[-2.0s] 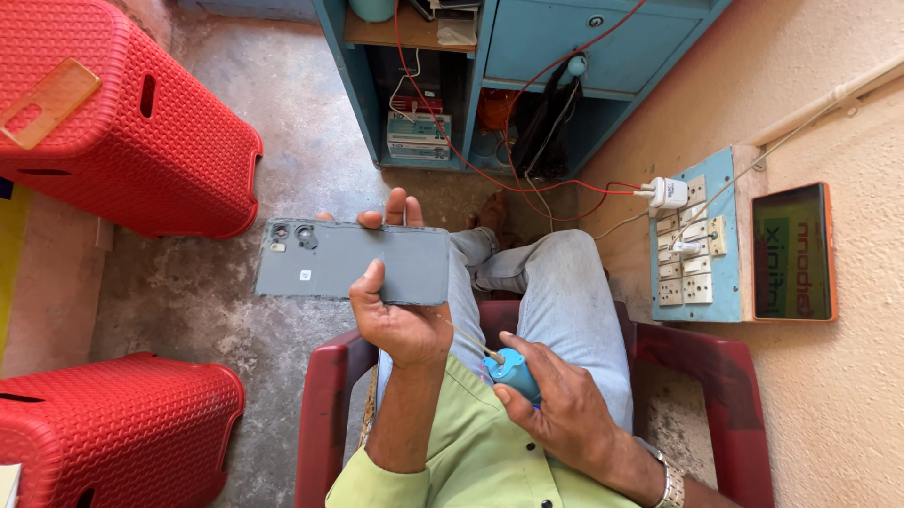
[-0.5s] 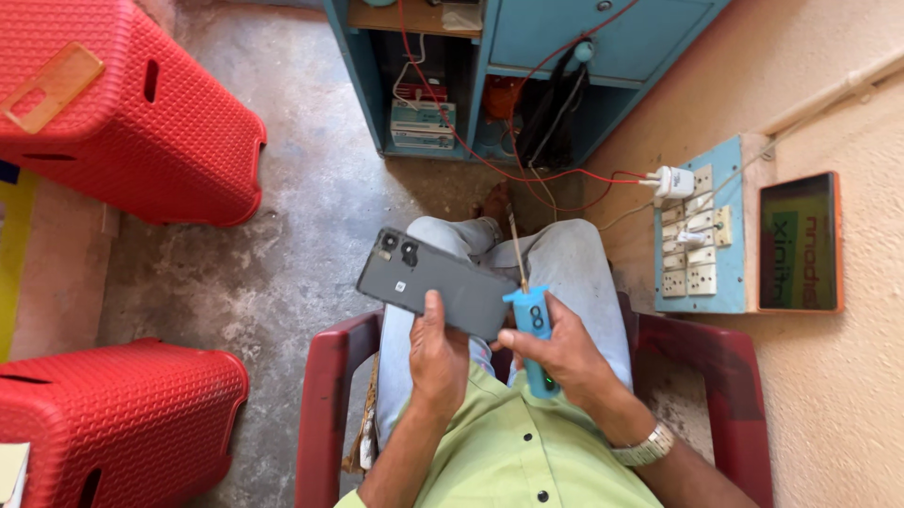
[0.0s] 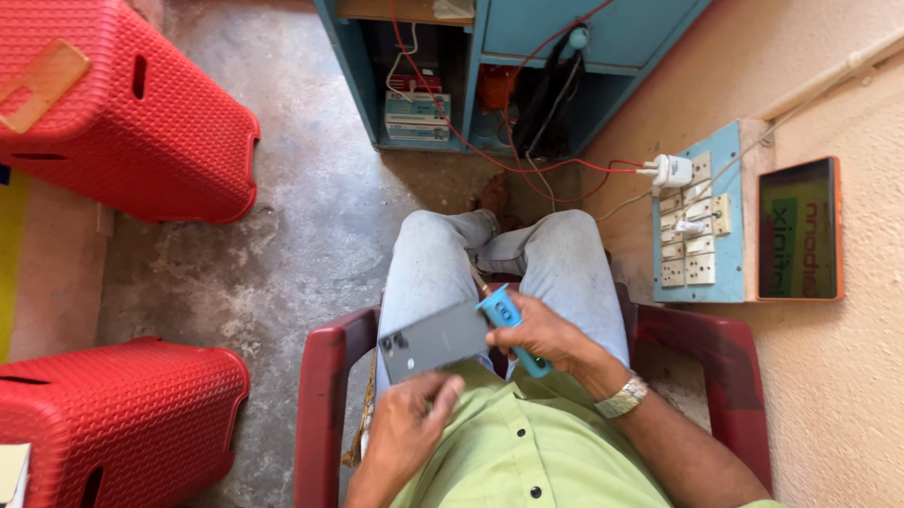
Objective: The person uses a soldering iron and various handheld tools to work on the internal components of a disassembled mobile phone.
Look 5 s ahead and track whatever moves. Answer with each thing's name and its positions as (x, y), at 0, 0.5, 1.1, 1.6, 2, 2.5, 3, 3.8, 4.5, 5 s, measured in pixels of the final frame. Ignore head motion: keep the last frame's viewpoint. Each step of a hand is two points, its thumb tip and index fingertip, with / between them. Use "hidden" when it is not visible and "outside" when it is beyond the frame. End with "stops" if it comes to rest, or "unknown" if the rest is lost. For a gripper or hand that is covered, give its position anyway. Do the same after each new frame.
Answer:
gray phone back panel: (435, 340) (441, 331) (445, 346) (421, 360) (424, 382) (439, 345) (430, 351) (418, 355) stops
blue cordless tool with thin metal tip: (514, 332) (526, 333) (557, 337) (584, 310) (575, 325) (553, 322) (560, 315) (560, 311) (560, 314) (558, 319)
left hand: (454, 383)/(450, 384) (446, 330)/(445, 298) (433, 343)/(421, 350) (354, 304)/(320, 255) (446, 347)/(434, 325) (439, 300)/(455, 288) (430, 299)/(448, 273) (421, 303)/(439, 281) stops
right hand: (490, 339)/(484, 316) (509, 365)/(518, 336) (552, 379)/(561, 349) (562, 333)/(565, 326) (554, 310)/(549, 318) (539, 339)/(534, 308) (546, 334)/(543, 292) stops

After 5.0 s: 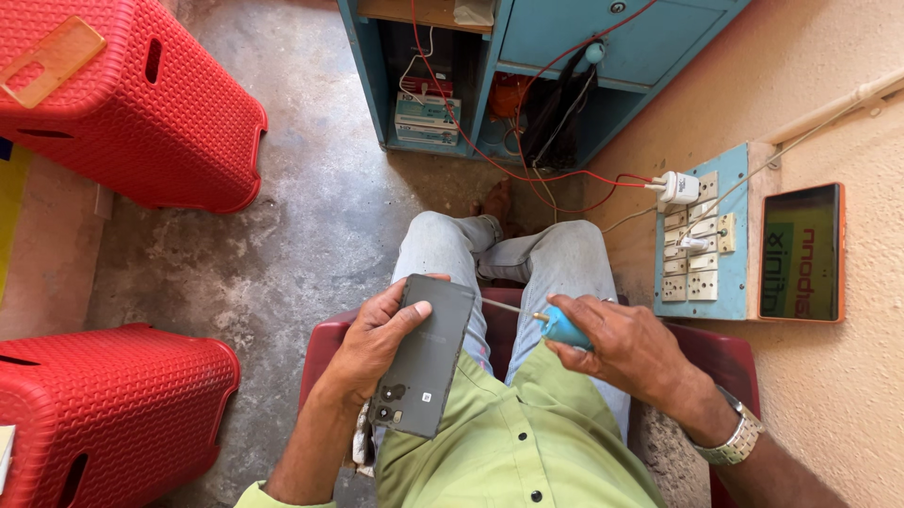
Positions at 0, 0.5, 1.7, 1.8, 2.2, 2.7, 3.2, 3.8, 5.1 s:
gray phone back panel: (424, 356) (424, 351) (427, 323) (427, 318) (428, 318) (424, 317) (420, 315) (418, 317) (419, 326)
blue cordless tool with thin metal tip: (565, 329) (557, 337) (545, 339) (541, 347) (547, 329) (554, 331) (553, 346) (550, 346) (561, 303)
left hand: (427, 304)/(444, 283) (423, 300)/(438, 275) (424, 269)/(437, 244) (424, 266)/(437, 241) (426, 264)/(439, 237) (418, 262)/(432, 237) (414, 264)/(426, 237) (413, 264)/(426, 236) (416, 273)/(431, 247)
right hand: (551, 349)/(553, 299) (544, 352)/(546, 303) (533, 362)/(533, 310) (529, 365)/(530, 313) (533, 355)/(534, 303) (540, 355)/(541, 304) (541, 365)/(541, 311) (539, 370)/(539, 316) (546, 323)/(551, 269)

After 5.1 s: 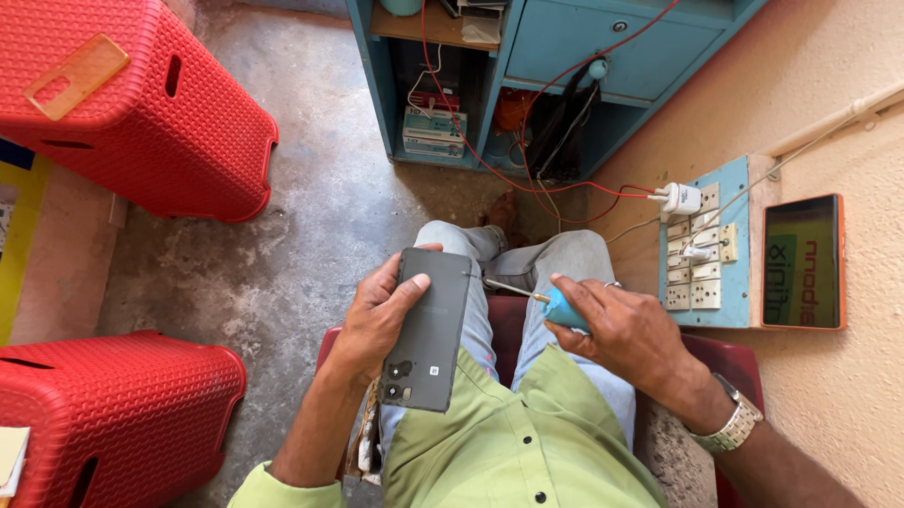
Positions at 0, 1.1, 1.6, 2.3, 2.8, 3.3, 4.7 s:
gray phone back panel: (428, 329) (424, 343) (465, 369) hidden hidden (423, 382) (423, 382)
blue cordless tool with thin metal tip: (566, 309) (585, 306) (587, 341) (464, 322) (477, 344) (494, 389) (485, 428)
orange utility knife: hidden hidden hidden outside (659, 54) (570, 234) (536, 289)
left hand: (424, 278)/(439, 254) (433, 305)/(448, 281) (450, 379)/(454, 334) (456, 283)/(456, 262) (477, 302)/(492, 308) (496, 313)/(514, 313) (490, 348)/(506, 356)
right hand: (551, 329)/(557, 276) (566, 324)/(573, 274) (582, 315)/(555, 300) (607, 170)/(611, 156) outside (590, 258)/(578, 249) (579, 292)/(547, 276)

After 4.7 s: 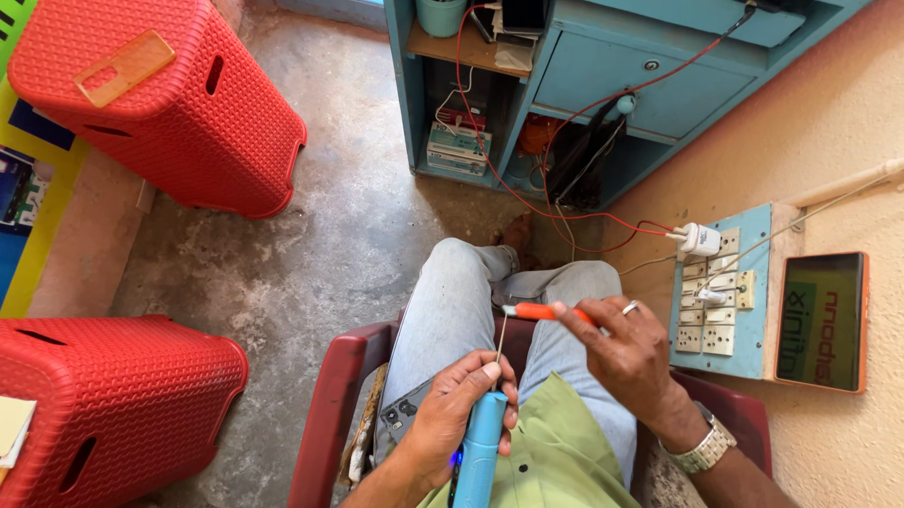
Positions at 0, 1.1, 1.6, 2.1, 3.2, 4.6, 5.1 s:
blue cordless tool with thin metal tip: (480, 447) (484, 449) (489, 450) (489, 449) (491, 452) (497, 428) (494, 408)
orange utility knife: (545, 312) (566, 304) (580, 281) (590, 266) (629, 214) (609, 248) (586, 258)
left hand: (493, 366)/(509, 376) (500, 368)/(516, 380) (508, 366)/(525, 379) (504, 365)/(520, 380) (506, 373)/(521, 390) (511, 366)/(525, 376) (508, 358)/(514, 367)
right hand: (587, 319)/(557, 300) (550, 331)/(536, 320) (539, 309)/(533, 324) (587, 281)/(552, 275) (584, 242)/(575, 226) (562, 282)/(554, 284) (545, 299)/(545, 298)

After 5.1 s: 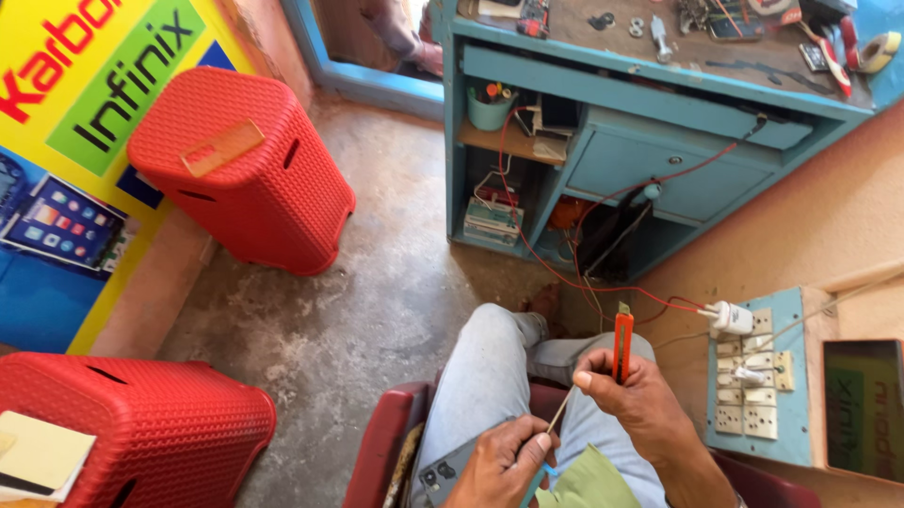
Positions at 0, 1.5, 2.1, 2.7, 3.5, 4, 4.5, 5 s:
orange utility knife: (621, 343) (583, 391) (581, 405) (622, 357) (596, 397) (588, 427) (621, 406) (601, 392)
left hand: (546, 437)/(552, 447) (515, 451)/(514, 445) (517, 456)/(517, 452) (522, 457)/(525, 463) (522, 470)/(525, 473) (509, 473)/(515, 478) (492, 481)/(499, 489) (527, 464)/(528, 469)
right hand: (581, 379)/(581, 379) (590, 397)/(597, 383) (564, 418)/(574, 412) (595, 379)/(601, 396) (577, 444)/(583, 440) (580, 478)/(597, 464) (611, 463)/(620, 459) (582, 411)/(567, 403)

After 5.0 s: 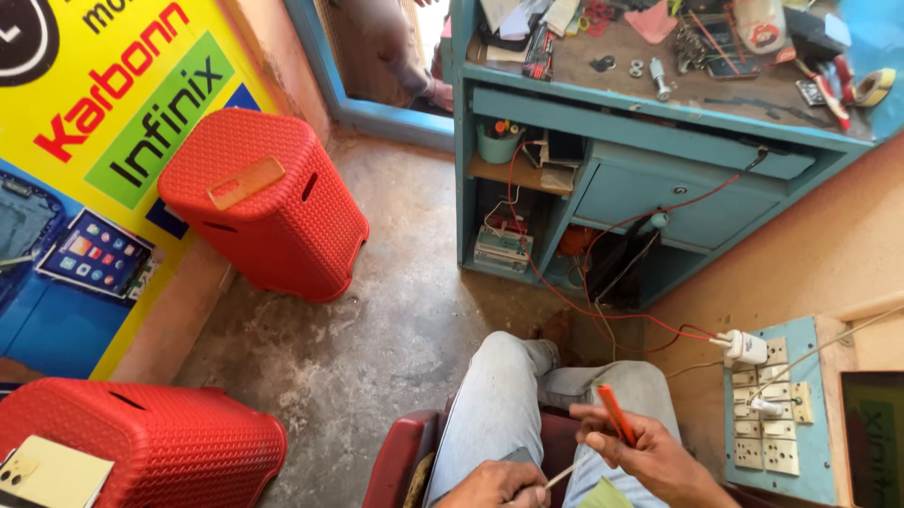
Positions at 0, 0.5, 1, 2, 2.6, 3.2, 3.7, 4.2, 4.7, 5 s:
gray phone back panel: (514, 457) (514, 457) (514, 457) (514, 457) (514, 457) (514, 457) (514, 457) (514, 457) (520, 504) (531, 490)
blue cordless tool with thin metal tip: hidden (551, 473) (528, 461) (529, 472) (513, 443) (528, 433) (541, 450) (592, 453) (635, 451) (653, 487)
orange utility knife: (616, 415) (662, 356) (675, 250) hidden (833, 93) (799, 87) (799, 87) (799, 87) hidden hidden
left hand: (541, 488)/(542, 493) (558, 446)/(559, 443) (538, 402)/(550, 409) (535, 411)/(545, 416) (514, 402)/(528, 405) (527, 380)/(542, 381) (520, 377)/(534, 374) (515, 413)/(516, 397) (495, 507)/(479, 456) (504, 482)/(502, 475)
right hand: (597, 433)/(581, 425) (625, 378)/(618, 386) (616, 270)/(597, 269) (729, 416)/(710, 393) (814, 131)/(838, 107) (727, 146)/(746, 135) (555, 443)/(534, 401) (590, 439)/(567, 423) (657, 425)/(614, 414) (657, 457)/(626, 441)

